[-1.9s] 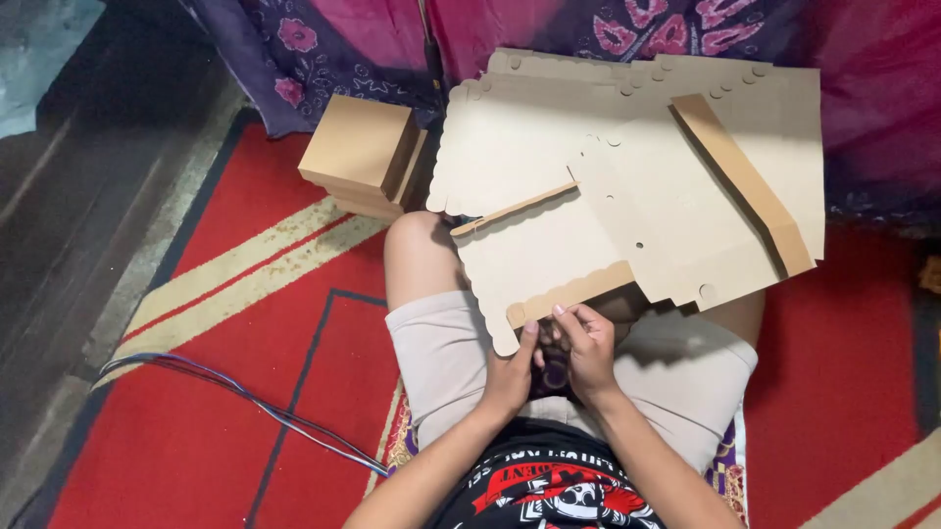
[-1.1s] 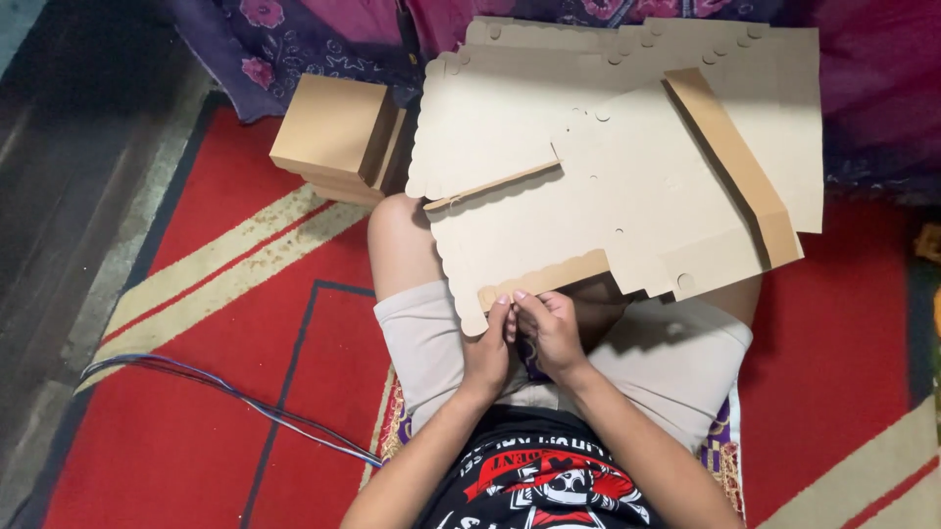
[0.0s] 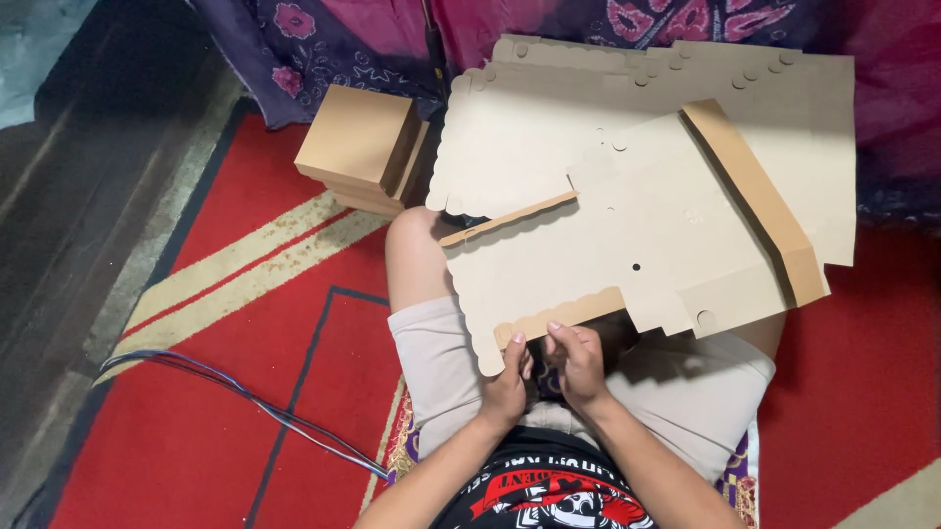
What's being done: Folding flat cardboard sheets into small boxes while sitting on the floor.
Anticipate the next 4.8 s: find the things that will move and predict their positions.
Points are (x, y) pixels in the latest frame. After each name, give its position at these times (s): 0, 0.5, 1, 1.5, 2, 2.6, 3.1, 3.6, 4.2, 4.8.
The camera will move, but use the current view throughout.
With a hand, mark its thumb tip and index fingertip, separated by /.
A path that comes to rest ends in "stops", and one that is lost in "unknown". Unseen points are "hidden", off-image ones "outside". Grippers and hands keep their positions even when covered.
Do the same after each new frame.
left hand: (522, 333)/(522, 365) (521, 335)/(519, 361) (522, 339)/(528, 371) (528, 343)/(529, 352) (519, 337)/(524, 367) (526, 341)/(531, 366) (520, 337)/(518, 378) (522, 337)/(533, 332) (523, 339)/(519, 369) (519, 336)/(516, 376)
right hand: (550, 321)/(550, 352) (586, 307)/(570, 338) (529, 327)/(535, 361) (573, 313)/(563, 343) (582, 306)/(574, 334) (574, 313)/(564, 341) (584, 308)/(575, 336) (551, 320)/(553, 353) (609, 304)/(598, 329) (547, 323)/(550, 353)

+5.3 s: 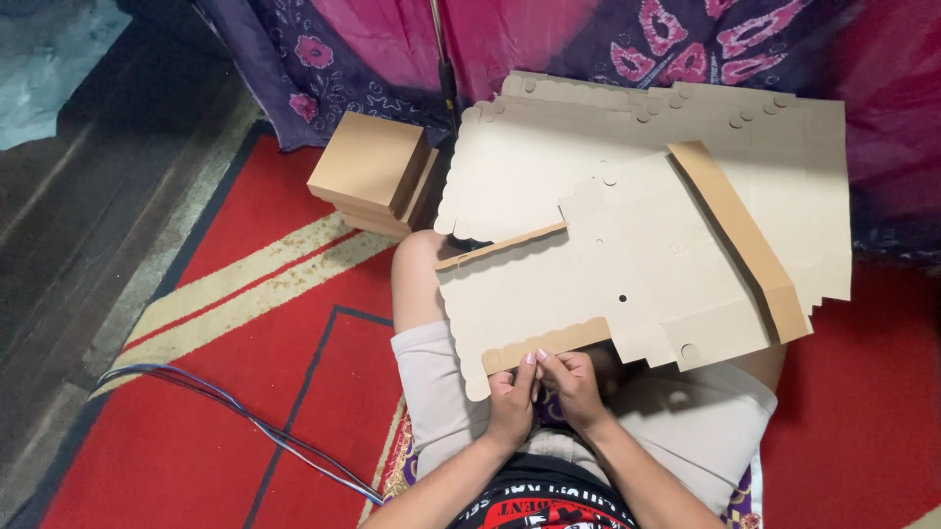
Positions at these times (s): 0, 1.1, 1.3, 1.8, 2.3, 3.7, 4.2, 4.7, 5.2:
partly folded cardboard box blank: (623, 266) (625, 266) (626, 267) (624, 266) (627, 268) (624, 269) (626, 268) (623, 270) (636, 304)
left hand: (530, 357)/(530, 394) (531, 356)/(524, 391) (531, 357)/(525, 391) (530, 356)/(524, 392) (533, 356)/(532, 396) (530, 359)/(529, 399) (530, 359)/(528, 394) (523, 359)/(524, 390) (503, 351)/(519, 372)
right hand: (539, 353)/(540, 386) (605, 330)/(591, 354) (606, 330)/(590, 355) (607, 327)/(598, 353) (539, 352)/(547, 392) (536, 356)/(535, 388) (578, 339)/(567, 367) (604, 335)/(586, 359) (577, 354)/(557, 375)

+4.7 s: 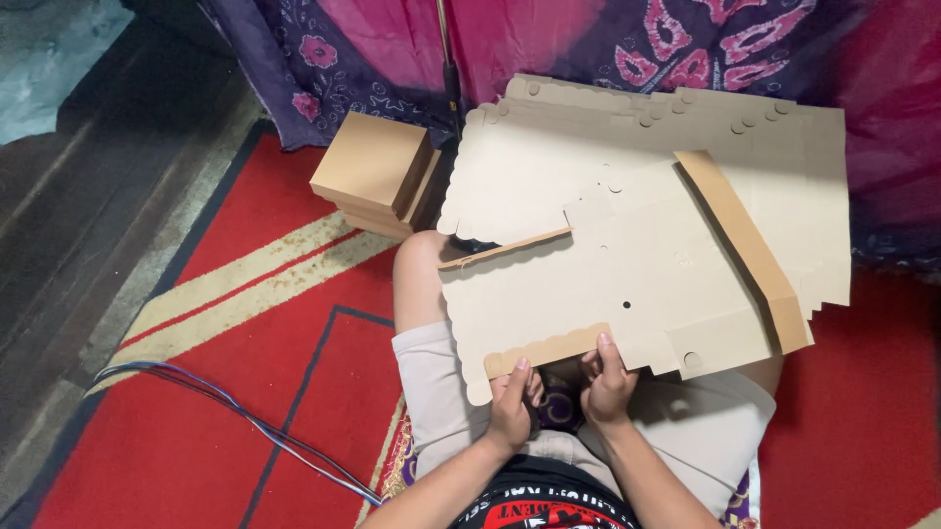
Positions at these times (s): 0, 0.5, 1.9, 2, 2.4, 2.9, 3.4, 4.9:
partly folded cardboard box blank: (626, 273) (638, 307) (667, 281) (671, 280) (679, 281) (672, 279) (675, 276) (691, 275)
left hand: (525, 361)/(526, 392) (505, 352)/(521, 374) (523, 350)/(531, 380) (529, 351)/(534, 383) (539, 361)/(544, 387) (538, 362)/(535, 396) (541, 364)/(533, 399) (536, 362)/(538, 393)
right hand: (606, 337)/(588, 361) (579, 356)/(558, 378) (618, 333)/(599, 360) (599, 336)/(587, 365) (554, 354)/(551, 385) (614, 332)/(618, 369) (620, 330)/(620, 365) (544, 358)/(549, 395)

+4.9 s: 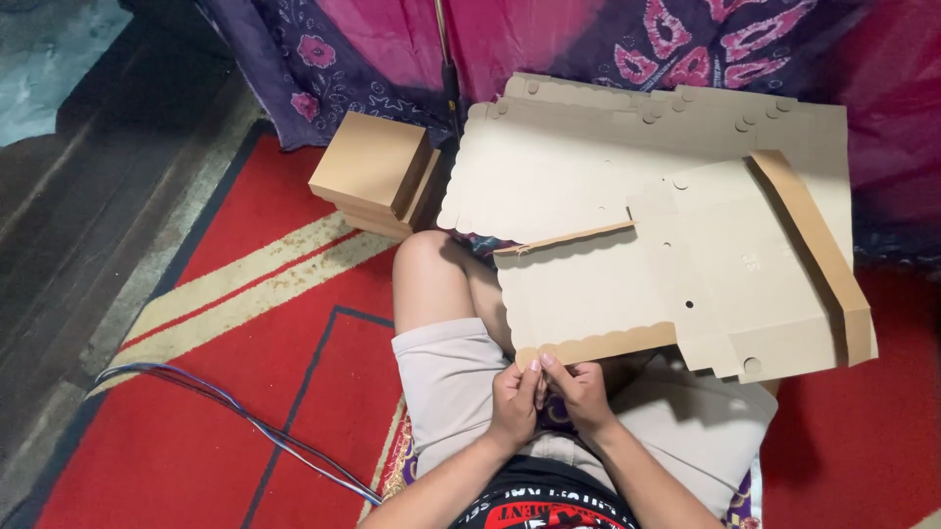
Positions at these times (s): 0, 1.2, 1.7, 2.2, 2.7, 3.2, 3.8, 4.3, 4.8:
partly folded cardboard box blank: (690, 273) (670, 263) (641, 276) (638, 274) (620, 273) (611, 272) (581, 290) stops
left hand: (535, 362)/(536, 393) (519, 355)/(519, 388) (515, 348)/(527, 380) (524, 348)/(535, 384) (503, 342)/(517, 378) (500, 343)/(515, 382) (547, 346)/(541, 383) (555, 354)/(569, 364) (558, 354)/(568, 373)
right hand: (542, 358)/(548, 394) (623, 327)/(607, 354) (583, 337)/(570, 369) (580, 338)/(567, 365) (577, 344)/(587, 311) (606, 321)/(606, 360) (555, 347)/(547, 370) (578, 341)/(578, 384) (582, 340)/(571, 382)

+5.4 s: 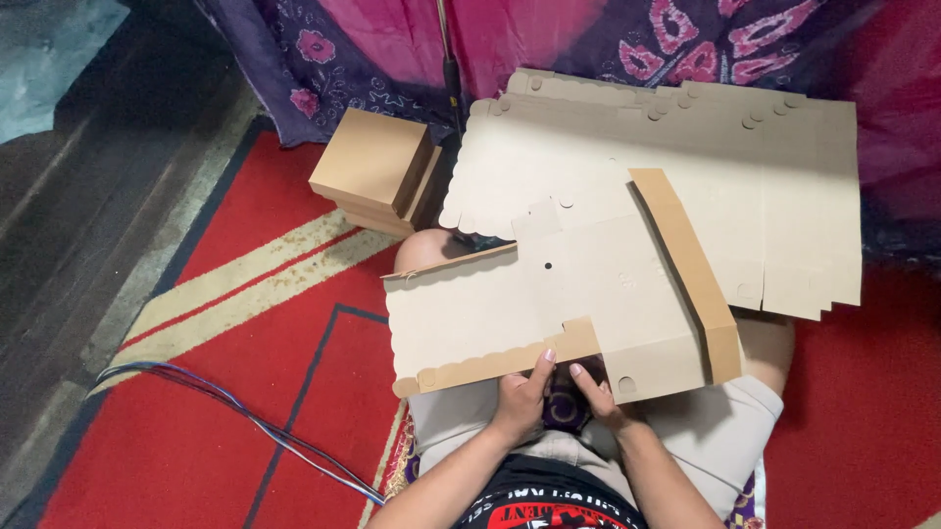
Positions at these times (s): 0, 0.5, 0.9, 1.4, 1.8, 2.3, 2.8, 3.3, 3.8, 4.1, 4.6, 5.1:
partly folded cardboard box blank: (572, 292) (572, 291) (570, 291) (562, 291) (553, 292) (526, 278) (520, 276) (503, 273) (502, 277) (505, 282) (522, 295) (529, 295)
left hand: (550, 354)/(560, 357) (545, 350)/(538, 390) (546, 353)/(540, 392) (539, 355)/(538, 392) (523, 351)/(522, 385) (493, 322)/(495, 346) (479, 312)/(484, 333) (466, 311)/(473, 330) (467, 320)/(470, 337) (472, 330)/(472, 344) (489, 343)/(495, 363) (463, 330)/(467, 356)
right hand: (570, 367)/(565, 343) (594, 349)/(601, 328) (634, 347)/(618, 345) (624, 348)/(614, 338) (710, 346)/(727, 311) (680, 365)/(641, 352) (690, 394)/(612, 361) (617, 342)/(620, 324) (592, 349)/(618, 310) (597, 349)/(614, 325) (578, 352)/(641, 325) (674, 347)/(670, 314)

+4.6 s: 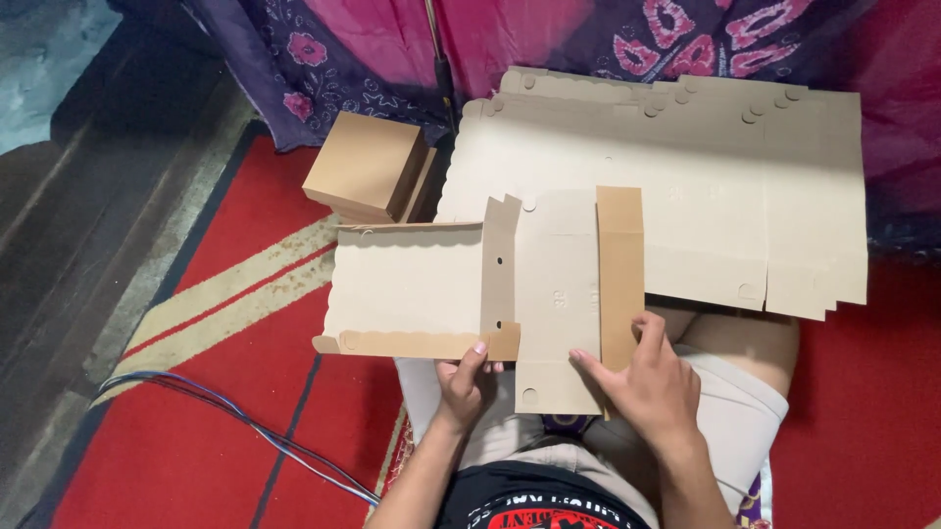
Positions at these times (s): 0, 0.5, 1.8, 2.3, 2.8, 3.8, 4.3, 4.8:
partly folded cardboard box blank: (516, 298) (524, 298) (539, 281) (540, 278) (541, 279) (543, 275) (557, 286) (558, 286)
left hand: (484, 348)/(491, 368) (458, 335)/(462, 362) (460, 320)/(485, 315) (528, 421)/(484, 317) (543, 347)/(511, 332) (542, 333)/(542, 326) (562, 348)/(562, 357) (561, 348)/(556, 387)
right hand: (574, 356)/(639, 326) (672, 349)/(668, 315) (687, 385)/(706, 332) (677, 364)/(702, 354) (683, 367)/(697, 359) (662, 339)/(704, 324) (577, 352)/(573, 384) (582, 346)/(588, 387)

